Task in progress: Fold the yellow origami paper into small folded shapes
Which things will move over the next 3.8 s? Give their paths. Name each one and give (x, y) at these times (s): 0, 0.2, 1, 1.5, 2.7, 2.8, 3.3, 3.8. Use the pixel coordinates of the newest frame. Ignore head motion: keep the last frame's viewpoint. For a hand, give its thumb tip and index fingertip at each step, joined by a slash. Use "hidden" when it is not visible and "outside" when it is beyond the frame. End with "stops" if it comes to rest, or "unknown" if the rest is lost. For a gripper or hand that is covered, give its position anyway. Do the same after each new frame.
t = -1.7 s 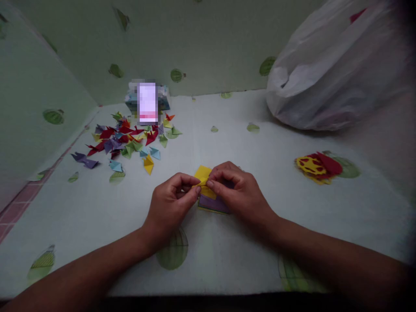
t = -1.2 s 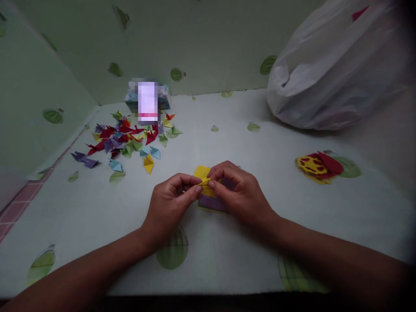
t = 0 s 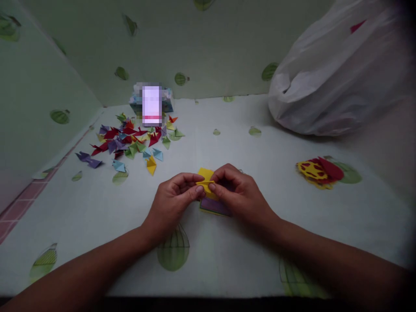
folded yellow origami paper: (205, 185) (206, 185) (206, 191) (206, 192) (205, 192) (205, 193) stops
left hand: (206, 187)/(204, 181) (205, 188)/(203, 180) (206, 188)/(206, 191) (205, 187)/(205, 192) stops
right hand: (211, 184)/(213, 187) (210, 185)/(213, 189) (207, 189)/(211, 196) stops

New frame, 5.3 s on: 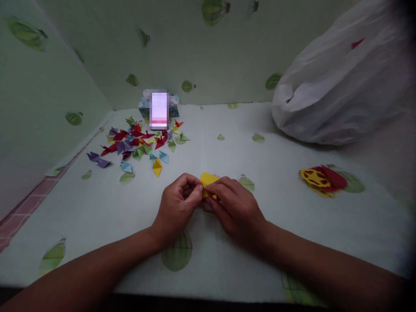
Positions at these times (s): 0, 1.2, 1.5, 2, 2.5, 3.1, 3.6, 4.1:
left hand: (205, 185)/(202, 189) (210, 191)/(202, 180) (209, 192)/(206, 192) (209, 194)/(208, 193) (205, 194)/(204, 188) (210, 189)/(208, 196) (211, 189)/(210, 195) (210, 191)/(207, 199)
right hand: (212, 195)/(207, 202) (211, 192)/(214, 197) (211, 191)/(216, 197) (212, 192)/(215, 196) (209, 193)/(210, 192) (217, 182)/(216, 195) (214, 191)/(218, 193) (215, 189)/(219, 196)

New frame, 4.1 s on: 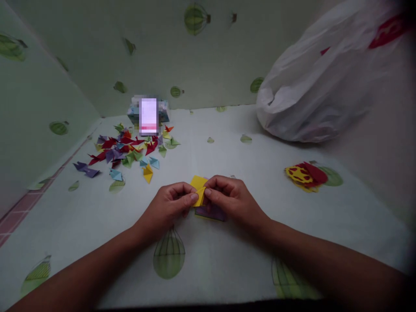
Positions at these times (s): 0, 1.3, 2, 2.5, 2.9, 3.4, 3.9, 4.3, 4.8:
folded yellow origami paper: (199, 197) (201, 202) (183, 178) (188, 183) (197, 192) (200, 195) stops
left hand: (199, 195)/(197, 202) (203, 199)/(200, 212) (182, 178)/(179, 189) (187, 181)/(187, 193) (196, 188)/(197, 202) (198, 196)/(199, 209) (195, 193)/(194, 203) (202, 201)/(197, 211) (204, 205)/(204, 215)
right hand: (204, 192)/(207, 198) (200, 194)/(209, 208) (195, 215)/(196, 175) (206, 178)/(205, 166) (219, 166)/(207, 164) (202, 192)/(209, 205) stops

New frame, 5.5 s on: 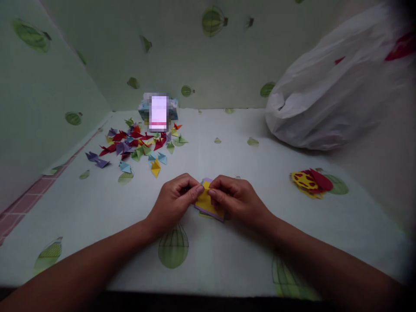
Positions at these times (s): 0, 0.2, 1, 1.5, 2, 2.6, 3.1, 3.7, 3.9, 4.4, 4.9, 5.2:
folded yellow origami paper: (205, 192) (206, 193) (206, 194) (204, 198) (208, 194) (210, 197) (211, 199) (210, 197) (208, 193) stops
left hand: (203, 188)/(202, 196) (206, 191)/(205, 196) (206, 191)/(206, 196) (206, 189)/(203, 197) (209, 192)/(204, 202) (215, 201)/(212, 208) (213, 202)/(213, 210) (214, 201)/(211, 210) (210, 194)/(207, 201) (210, 192)/(205, 193) (206, 187)/(205, 199) (206, 186)/(207, 197)
right hand: (210, 190)/(213, 200) (214, 185)/(219, 201) (209, 192)/(213, 200) (206, 199)/(213, 211) (209, 189)/(215, 202) (207, 191)/(218, 204) (207, 190)/(218, 204) (210, 186)/(218, 204) (214, 181)/(214, 193) (209, 187)/(211, 194) stops

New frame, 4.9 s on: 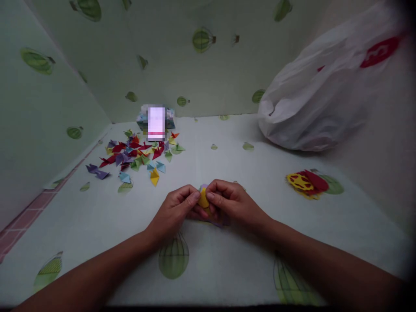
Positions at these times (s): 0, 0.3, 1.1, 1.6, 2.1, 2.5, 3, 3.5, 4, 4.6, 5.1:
folded yellow origami paper: (203, 198) (204, 198) (206, 199) (205, 198) (205, 200) (204, 201) (204, 204) (203, 206) stops
left hand: (203, 193)/(203, 205) (203, 193)/(204, 203) (206, 197)/(206, 205) (205, 196)/(204, 205) (204, 195)/(206, 203) (203, 200)/(204, 202) (204, 200)/(203, 203) (205, 201)/(202, 207) (206, 201)/(203, 206) (206, 199)/(204, 207) (206, 203)/(203, 207)
right hand: (205, 194)/(210, 202) (205, 196)/(210, 202) (208, 199)/(210, 204) (209, 199)/(209, 204) (209, 196)/(211, 202) (208, 199)/(210, 204) (206, 202)/(210, 206) (207, 205)/(210, 210) (204, 205)/(211, 209) stops

